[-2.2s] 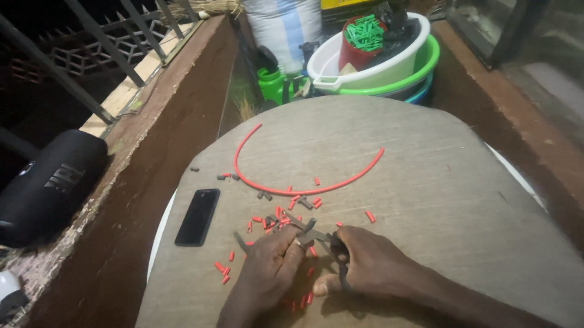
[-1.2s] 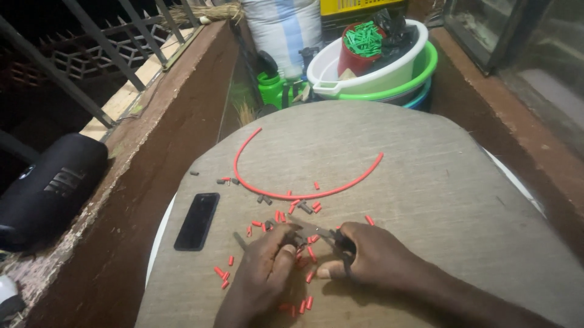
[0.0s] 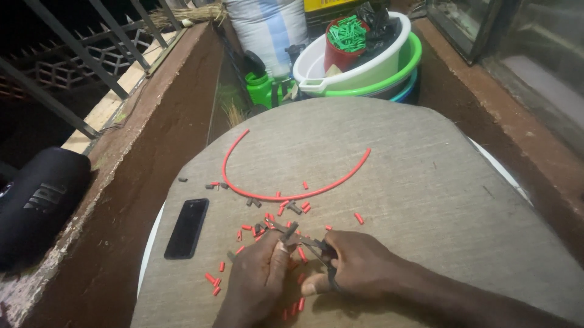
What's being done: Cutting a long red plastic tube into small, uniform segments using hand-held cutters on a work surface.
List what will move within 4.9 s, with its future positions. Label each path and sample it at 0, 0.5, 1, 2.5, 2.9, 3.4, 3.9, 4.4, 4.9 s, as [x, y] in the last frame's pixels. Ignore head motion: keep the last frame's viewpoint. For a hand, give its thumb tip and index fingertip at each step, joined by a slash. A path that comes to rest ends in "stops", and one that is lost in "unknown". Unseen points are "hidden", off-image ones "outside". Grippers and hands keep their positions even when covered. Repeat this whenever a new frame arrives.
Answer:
black-handled scissors: [313, 243] [309, 247] [306, 250] [308, 250] [309, 251] [313, 240] [319, 230] [318, 243] [307, 246]
dark grey plastic tube: [287, 235] [287, 240] [284, 239] [285, 243] [284, 245] [283, 245] [268, 224] [292, 237] [279, 234]
left hand: [282, 243]/[287, 258] [285, 244]/[292, 259] [281, 250]/[274, 271] [279, 253]/[270, 274] [277, 257]/[265, 274] [284, 254]/[304, 243] [266, 234]/[279, 221] [284, 246]/[284, 266] [273, 246]/[273, 266]
right hand: [303, 290]/[330, 267] [302, 300]/[326, 273] [302, 287]/[323, 277] [301, 283]/[330, 273] [302, 281]/[328, 274] [305, 274]/[326, 264] [312, 272]/[332, 255] [313, 294]/[333, 269] [302, 277]/[332, 269]

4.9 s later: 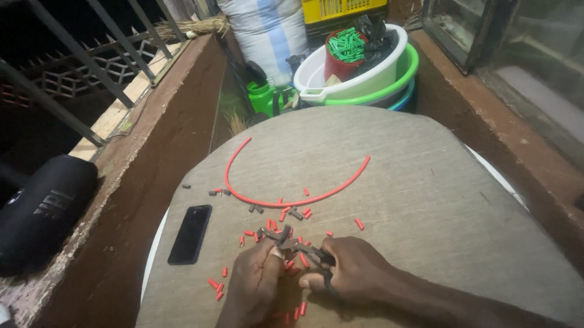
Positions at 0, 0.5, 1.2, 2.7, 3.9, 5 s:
black-handled scissors: [309, 251] [310, 256] [306, 256] [320, 244] [323, 222] [320, 248]
dark grey plastic tube: [282, 239] [290, 249] [284, 249] [297, 238] [289, 246] [293, 241]
left hand: [275, 251]/[276, 270] [290, 254]/[277, 281] [283, 258]/[276, 282] [290, 248]/[300, 256] [284, 255]/[299, 241] [287, 250]/[289, 269]
right hand: [305, 281]/[333, 274] [303, 305]/[328, 274] [315, 280]/[332, 277] [316, 295]/[332, 276] [315, 262]/[334, 245] [316, 298]/[342, 269]

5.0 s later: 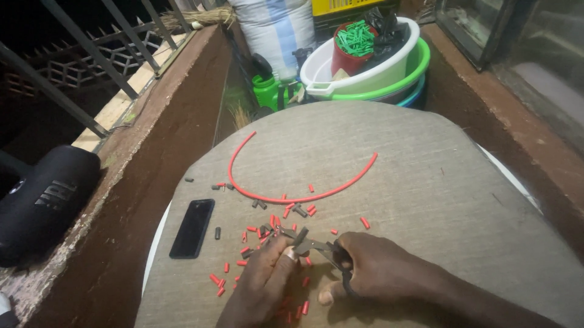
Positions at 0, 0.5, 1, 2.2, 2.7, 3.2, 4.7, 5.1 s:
black-handled scissors: [326, 248] [314, 251] [317, 254] [317, 252] [318, 251] [321, 251] [324, 248] [328, 235]
dark grey plastic tube: [298, 240] [288, 237] [294, 248] [292, 244] [296, 238] [300, 243] [291, 243] [281, 227]
left hand: [291, 249]/[294, 269] [286, 243]/[291, 267] [291, 254]/[293, 277] [290, 250]/[288, 276] [291, 254]/[289, 261] [293, 260]/[288, 276] [285, 254]/[280, 270] [278, 239]/[294, 220]
right hand: [321, 300]/[348, 270] [304, 291]/[331, 276] [309, 312]/[327, 273] [313, 285]/[339, 276] [322, 283]/[344, 279] [311, 303]/[339, 270] [323, 281]/[344, 277] [320, 276]/[345, 265]

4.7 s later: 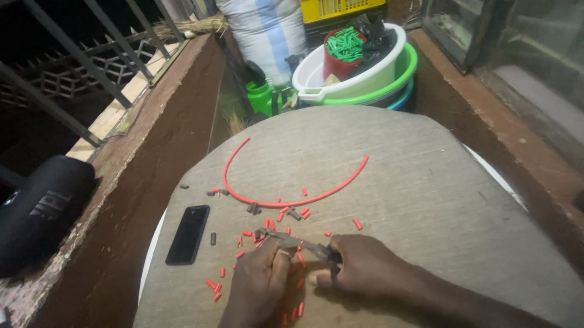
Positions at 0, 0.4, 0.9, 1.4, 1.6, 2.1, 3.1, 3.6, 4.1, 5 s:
black-handled scissors: [315, 248] [318, 236] [323, 240] [312, 247] [310, 249] [314, 250] [316, 250] [312, 253] [308, 258] [316, 250]
dark grey plastic tube: [284, 245] [274, 229] [289, 232] [289, 232] [285, 232] [292, 244] [293, 241] [288, 243] [284, 250] [286, 255]
left hand: [278, 256]/[274, 271] [270, 240]/[287, 222] [284, 245]/[299, 255] [286, 243]/[301, 258] [278, 244]/[291, 260] [289, 251]/[304, 269] [284, 255]/[287, 271] [277, 260]/[264, 277] [286, 263]/[301, 278] [278, 261]/[289, 277]
right hand: [315, 280]/[335, 276] [311, 275]/[336, 264] [316, 286]/[336, 271] [305, 293]/[332, 275] [301, 284]/[333, 275] [306, 306]/[334, 269] [306, 299]/[336, 272] [317, 283]/[334, 277] [296, 286]/[331, 283] [316, 288]/[340, 274]

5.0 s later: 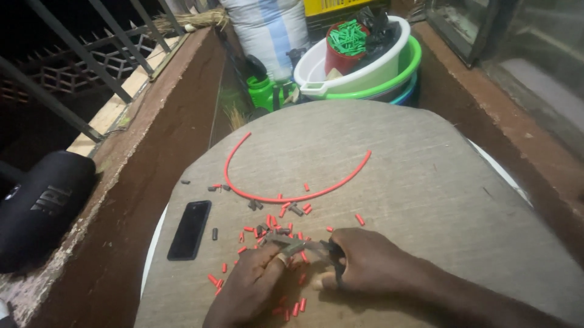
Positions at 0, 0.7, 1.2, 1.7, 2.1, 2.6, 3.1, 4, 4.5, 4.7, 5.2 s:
black-handled scissors: [318, 246] [326, 234] [322, 241] [316, 243] [315, 243] [312, 246] [314, 249] [314, 254] [312, 254] [312, 252] [323, 231]
dark grey plastic tube: [287, 251] [284, 231] [297, 235] [285, 232] [295, 239] [287, 235] [292, 241] [287, 252] [284, 251] [281, 253] [277, 236]
left hand: [279, 256]/[291, 273] [281, 241]/[296, 243] [294, 242]/[309, 252] [279, 242]/[292, 257] [290, 245]/[303, 265] [281, 246]/[293, 260] [292, 246]/[295, 273] [287, 260]/[295, 286] [291, 259]/[303, 276] [284, 257]/[276, 284] [273, 243]/[287, 243]
right hand: [318, 283]/[342, 270] [318, 284]/[347, 257] [318, 296]/[346, 264] [304, 281]/[337, 264] [306, 300]/[333, 262] [306, 279]/[333, 269] [304, 299]/[336, 271] [310, 299]/[335, 270] [311, 294]/[333, 278] [311, 286]/[340, 273] [318, 274]/[337, 261]

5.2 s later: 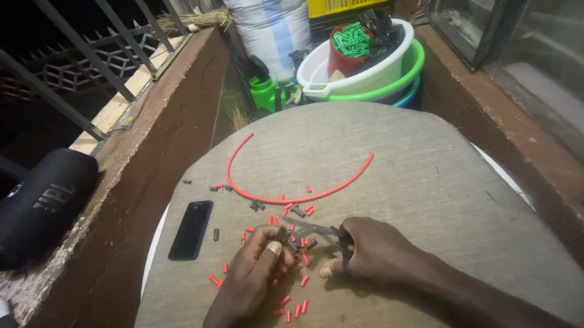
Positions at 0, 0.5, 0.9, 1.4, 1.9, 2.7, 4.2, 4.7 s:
black-handled scissors: [327, 231] [326, 240] [327, 244] [317, 244] [317, 246] [313, 250] [320, 235] [324, 239]
dark grey plastic tube: [280, 236] [298, 235] [302, 240] [291, 236] [296, 241] [288, 239] [278, 245] [295, 239]
left hand: [276, 244]/[290, 243] [295, 246]/[305, 263] [298, 247]/[306, 270] [286, 245]/[286, 264] [295, 248]/[298, 271] [282, 250]/[278, 272] [267, 256]/[296, 243] [288, 249]/[305, 242]
right hand: [322, 275]/[341, 262] [321, 292]/[345, 264] [323, 299]/[341, 271] [309, 287]/[338, 266] [309, 296]/[335, 265] [310, 287]/[333, 275] [318, 277]/[337, 265] [317, 289]/[339, 255]

